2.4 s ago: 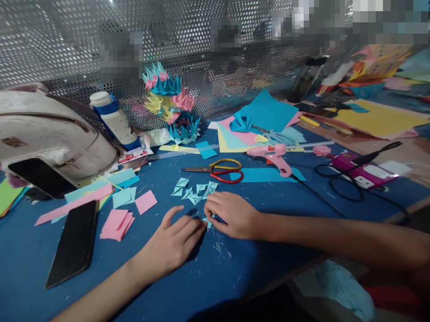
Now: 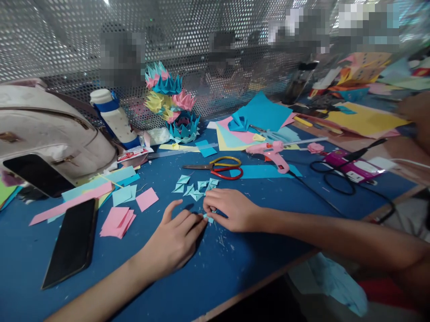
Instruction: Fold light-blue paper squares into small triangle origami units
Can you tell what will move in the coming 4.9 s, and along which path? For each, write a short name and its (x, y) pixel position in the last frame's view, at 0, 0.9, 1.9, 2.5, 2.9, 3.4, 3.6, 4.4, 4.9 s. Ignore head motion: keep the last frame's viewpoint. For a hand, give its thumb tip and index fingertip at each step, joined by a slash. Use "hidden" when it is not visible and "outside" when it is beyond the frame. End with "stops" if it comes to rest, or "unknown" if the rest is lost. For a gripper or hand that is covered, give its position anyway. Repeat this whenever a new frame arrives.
small light-blue folded origami unit: (209, 218) (209, 212) (212, 216) (216, 220) (183, 193) (187, 200) stops
light-blue paper square: (123, 195) (123, 195) (123, 195) (123, 195) (123, 195) (123, 195) (123, 195) (129, 193) (138, 180)
left hand: (196, 233)/(210, 222) (210, 215)/(208, 204) (216, 215)/(214, 205) (221, 217)/(214, 230) (182, 192)/(180, 203) (181, 197)/(186, 195) (180, 196)/(189, 194) (131, 194)/(130, 185) (136, 175)/(139, 170)
right hand: (209, 213)/(211, 214) (209, 211)/(209, 210) (210, 216)/(220, 219) (212, 214)/(226, 219) (215, 222)/(234, 218) (212, 229)/(231, 223) (212, 237)/(229, 231) (212, 239)/(226, 233) (212, 234)/(228, 231)

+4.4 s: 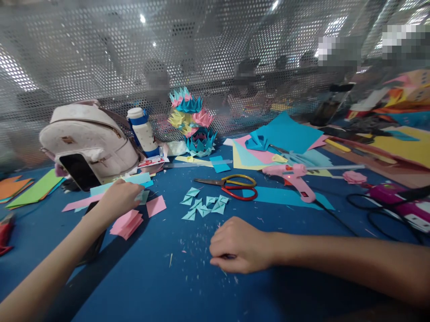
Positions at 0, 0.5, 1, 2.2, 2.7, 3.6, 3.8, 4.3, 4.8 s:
light-blue paper square: (141, 197) (150, 185) (206, 223) (208, 216) (210, 218) (208, 219) (207, 219) (210, 222) (203, 214)
left hand: (142, 198)/(143, 190) (150, 180)/(152, 177) (203, 218)/(196, 216) (199, 222)/(199, 223) (198, 221)/(197, 225) (210, 225)/(205, 228) (211, 224)/(205, 235) (212, 226)/(201, 243) (202, 219)/(197, 235)
right hand: (213, 262)/(229, 259) (213, 256)/(231, 257) (208, 222)/(219, 225) (211, 224)/(215, 221) (211, 234)/(210, 206) (209, 219)/(211, 217) (208, 219)/(211, 217) (208, 227)/(219, 229) (220, 199)/(225, 212)

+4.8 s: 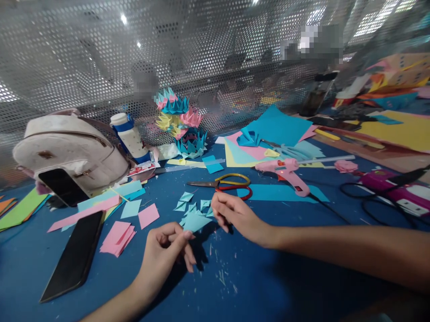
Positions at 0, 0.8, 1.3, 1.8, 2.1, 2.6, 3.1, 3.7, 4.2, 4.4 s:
light-blue paper square: (196, 222) (200, 225) (199, 221) (199, 231) (201, 229) (204, 231) (206, 236) (204, 229) (202, 236) (199, 237)
left hand: (194, 228)/(191, 244) (202, 231)/(198, 251) (197, 227)/(193, 245) (198, 231)/(200, 224) (204, 236)/(200, 223) (208, 243)/(200, 224) (213, 250)/(201, 229) (201, 227)/(192, 235) (197, 220)/(197, 238) (194, 219)/(192, 234)
right hand: (211, 204)/(218, 216) (204, 225)/(223, 231) (205, 218)/(218, 226) (203, 223)/(206, 227) (202, 226)/(203, 229) (204, 233)/(200, 235) (203, 246)/(203, 237) (201, 227)/(203, 219) (208, 228)/(193, 222) (204, 242)/(186, 231)

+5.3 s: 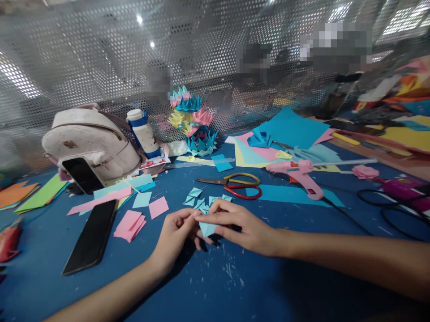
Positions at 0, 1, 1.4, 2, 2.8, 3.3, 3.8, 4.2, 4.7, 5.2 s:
light-blue paper square: (208, 228) (210, 226) (210, 225) (208, 221) (211, 225) (213, 228) (216, 228) (217, 230) (217, 231) (217, 234)
left hand: (204, 211)/(207, 221) (216, 227)/(208, 204) (222, 241)/(209, 213) (216, 232)/(206, 215) (214, 223)/(204, 232) (215, 224)/(208, 235) (216, 226)/(217, 243) (213, 230)/(212, 253) (213, 231)/(213, 254) (214, 230)/(209, 258)
right hand: (214, 231)/(196, 218) (208, 233)/(210, 224) (211, 231)/(208, 222) (212, 224)/(211, 228) (210, 226)/(220, 228) (211, 222)/(216, 219) (211, 222)/(218, 219) (212, 224)/(217, 221) stops

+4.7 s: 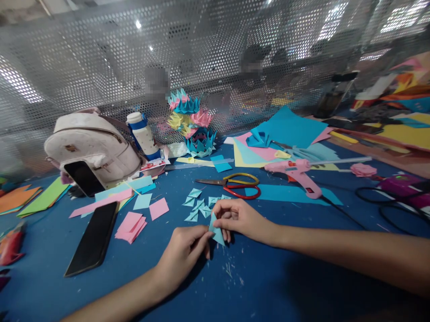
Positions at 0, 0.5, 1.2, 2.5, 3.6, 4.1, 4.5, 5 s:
left hand: (212, 230)/(212, 253) (213, 230)/(208, 257) (208, 230)/(200, 251) (209, 226)/(203, 252) (218, 236)/(212, 245) (219, 227)/(217, 250) (214, 224)/(218, 243) (212, 225)/(215, 247)
right hand: (211, 226)/(217, 221) (211, 227)/(216, 224) (213, 227)/(220, 228) (212, 221)/(215, 219) (211, 232)/(221, 227) (210, 231)/(222, 226) (210, 229)/(222, 226) (210, 232)/(223, 234)

